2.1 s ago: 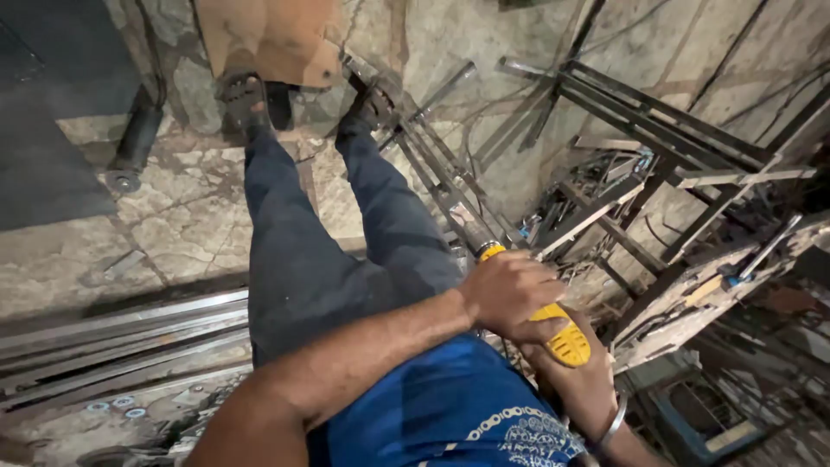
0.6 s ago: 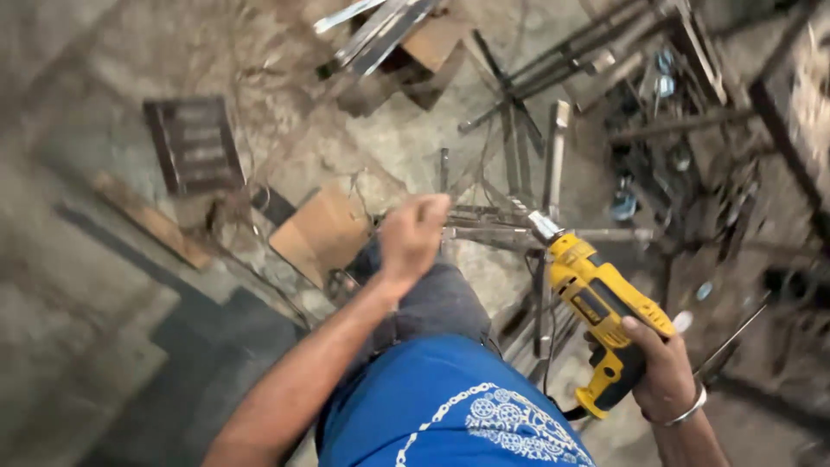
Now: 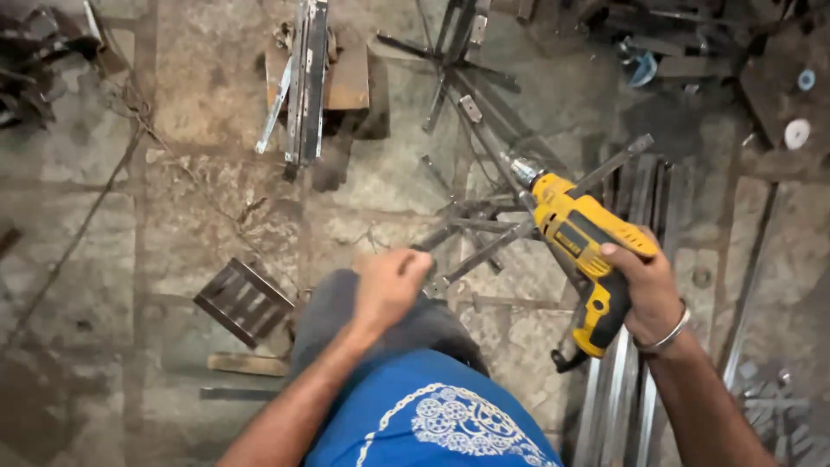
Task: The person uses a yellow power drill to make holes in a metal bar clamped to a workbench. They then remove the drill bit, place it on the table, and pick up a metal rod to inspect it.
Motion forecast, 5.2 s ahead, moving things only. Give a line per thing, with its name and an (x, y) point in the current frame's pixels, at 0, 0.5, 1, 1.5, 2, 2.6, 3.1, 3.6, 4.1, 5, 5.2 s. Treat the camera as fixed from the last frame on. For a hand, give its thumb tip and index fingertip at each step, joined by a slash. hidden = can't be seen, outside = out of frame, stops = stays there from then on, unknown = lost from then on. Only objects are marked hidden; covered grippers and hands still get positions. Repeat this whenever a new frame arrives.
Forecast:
yellow power drill: (586, 240) (545, 198) (518, 144) (528, 119) (521, 107) (511, 66) (512, 72) (516, 65) (510, 82) stops
left hand: (424, 258)/(422, 262) (497, 193)/(496, 190) (537, 123)/(539, 125) (555, 100)/(542, 111) (544, 90)/(533, 103) (520, 33)/(514, 59) (519, 38)/(519, 63) (520, 23)/(515, 55) (519, 56)/(517, 72) (516, 61)/(520, 60) (517, 57)/(518, 58)
right hand: (608, 248)/(610, 231) (544, 217)/(568, 207) (509, 169)/(530, 163) (516, 147)/(545, 139) (510, 129)/(541, 119) (495, 91)/(525, 76) (498, 99)/(524, 91) (509, 97)/(529, 87) (499, 107)/(526, 95) (508, 113)/(540, 95) (506, 106)/(539, 87)

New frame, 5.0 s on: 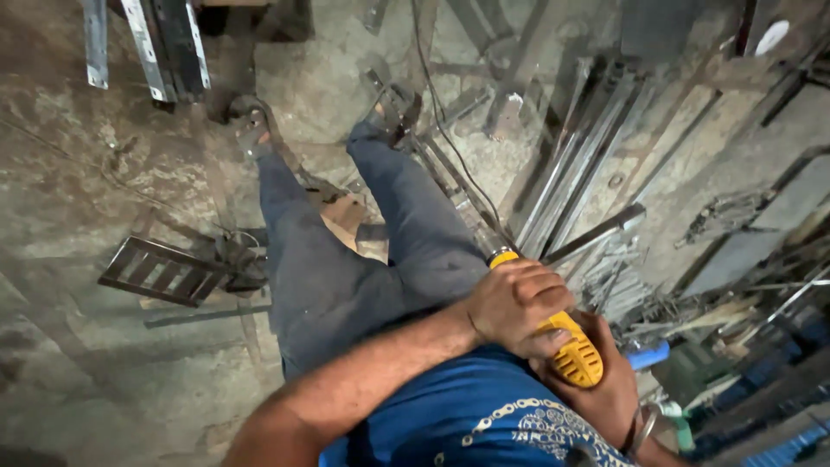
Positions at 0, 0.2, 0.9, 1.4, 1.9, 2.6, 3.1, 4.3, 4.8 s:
left hand: (566, 338)/(567, 298) (568, 336)/(566, 300) (576, 332)/(567, 294) (581, 327)/(572, 293) (577, 327)/(570, 289) (575, 329)/(573, 291) stops

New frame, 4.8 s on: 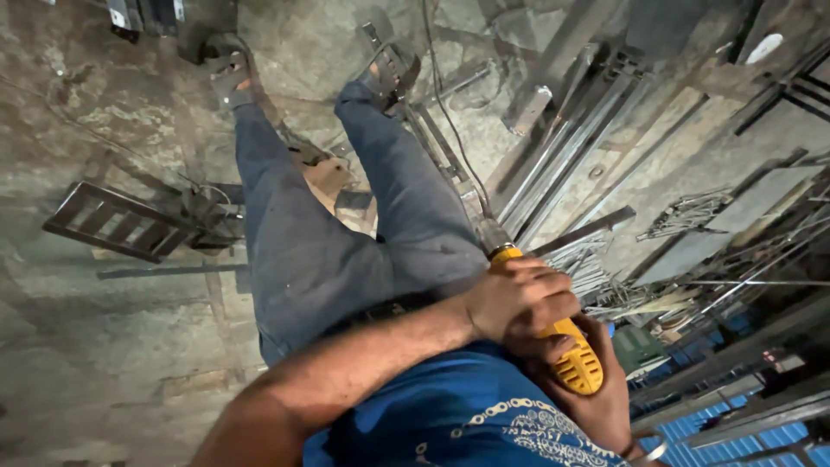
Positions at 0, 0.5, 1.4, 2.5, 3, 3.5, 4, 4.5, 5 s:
yellow power drill: (555, 331) (555, 327) (555, 326) (553, 310) (550, 418) outside outside outside outside
left hand: (569, 348)/(564, 312) (570, 348)/(568, 311) (570, 339)/(562, 309) (568, 326)/(559, 303) outside/(562, 437) (411, 376)/(403, 342) (407, 379)/(398, 351) (415, 400)/(407, 377) (525, 358)/(514, 349)
right hand: (537, 370)/(573, 318) (537, 368)/(574, 314) (540, 368)/(573, 317) (544, 353)/(566, 323) (543, 438)/(539, 408) outside outside outside outside

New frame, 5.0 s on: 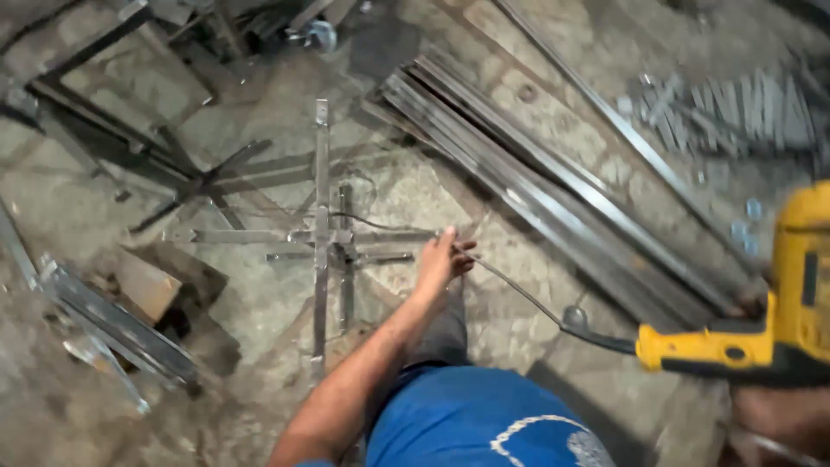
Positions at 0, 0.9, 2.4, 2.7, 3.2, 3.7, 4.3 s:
yellow power drill: (794, 292) outside (302, 22) (296, 31) (293, 14) outside outside
left hand: (448, 228)/(461, 238) (389, 182)/(386, 190) outside/(292, 8) (282, 13)/(287, 20) outside/(282, 7) outside (317, 160)/(319, 167)
right hand: outside outside (339, 11)/outside (331, 19)/(298, 9) outside outside outside

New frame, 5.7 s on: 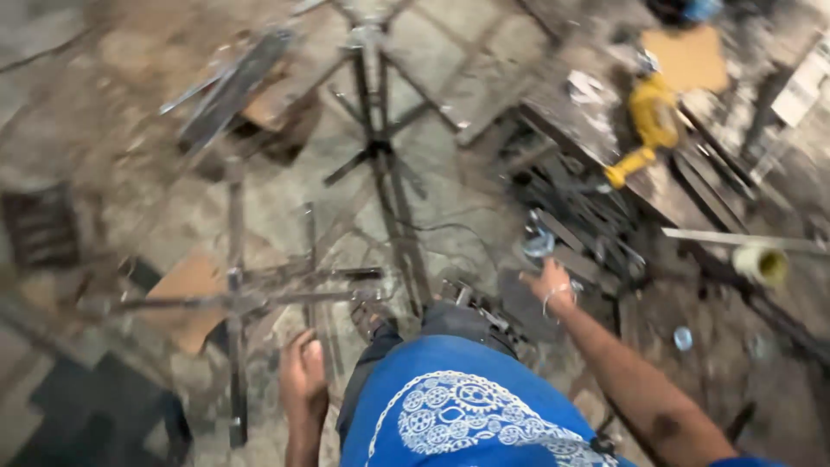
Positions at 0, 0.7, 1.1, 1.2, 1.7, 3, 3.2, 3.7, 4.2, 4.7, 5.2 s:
long dark metal bar: (756, 118) (756, 118) (756, 118) (756, 118) (756, 118) (756, 118) (754, 121) (718, 11) (795, 178) (719, 240) (746, 194)
short flat metal strip: hidden (727, 135) (727, 135) (727, 135) (727, 135) (727, 135) (727, 135) (727, 135) (727, 135) (729, 94) (731, 42)
left hand: (317, 345)/(312, 331) (291, 337)/(281, 327) (352, 341)/(339, 327) (362, 325)/(350, 308) (513, 224)/(507, 204) (636, 110)/(633, 93) (694, 62)/(683, 60) (727, 9)/(709, 34) (748, 125)/(744, 128) (765, 105)/(767, 104) (756, 35)/(735, 38)
right hand: (520, 278)/(546, 260) (623, 157)/(638, 168) (592, 164)/(596, 168) (584, 181)/(586, 182) (594, 398)/(604, 395) (738, 144)/(765, 146) (731, 141)/(748, 142) (731, 133)/(733, 140) (739, 198)/(749, 204) (681, 256)/(686, 271) (709, 214)/(714, 222)

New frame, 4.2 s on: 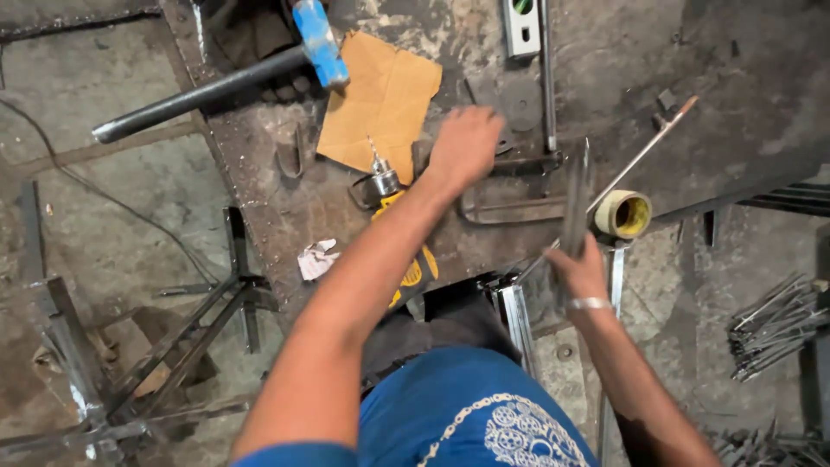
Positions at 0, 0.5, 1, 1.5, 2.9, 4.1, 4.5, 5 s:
long dark metal bar: (576, 208) (559, 276) (544, 259) (528, 262) (526, 253) (527, 254) (517, 194) (410, 150)
short flat metal strip: (482, 104) (440, 115) (379, 132) (378, 133) (323, 150) (389, 133) (386, 144) (398, 147)
left hand: (491, 134)/(491, 124) (487, 107)/(488, 96) (394, 111)/(380, 109) (398, 112)/(390, 109) (353, 160)/(330, 137) (412, 132)/(395, 133) (411, 146)/(394, 140) (417, 155)/(402, 149)
right hand: (543, 252)/(557, 240) (541, 309)/(556, 307) (530, 288)/(541, 282) (517, 295)/(528, 288) (517, 285)/(529, 281) (520, 292)/(533, 284) (508, 253)/(521, 236) (450, 204)/(471, 169)

